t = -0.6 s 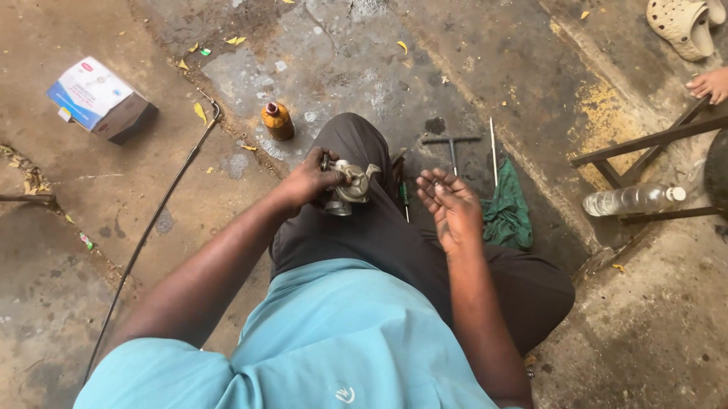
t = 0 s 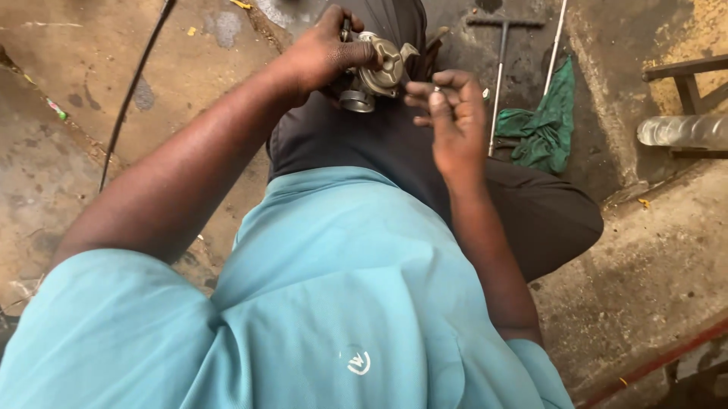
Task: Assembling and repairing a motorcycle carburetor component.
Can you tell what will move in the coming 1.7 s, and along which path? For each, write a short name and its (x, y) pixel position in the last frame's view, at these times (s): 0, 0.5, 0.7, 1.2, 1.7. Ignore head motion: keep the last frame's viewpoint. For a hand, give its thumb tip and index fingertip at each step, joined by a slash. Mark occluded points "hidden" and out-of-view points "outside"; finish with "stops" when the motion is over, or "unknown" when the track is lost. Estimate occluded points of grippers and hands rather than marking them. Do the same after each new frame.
small metal screw: (437, 89) (399, 92) (394, 96) (397, 89) (396, 95)
right hand: (437, 90)/(435, 81) (394, 97)/(401, 96) (396, 97)/(399, 93) (397, 93)/(402, 92) (392, 100)/(401, 100)

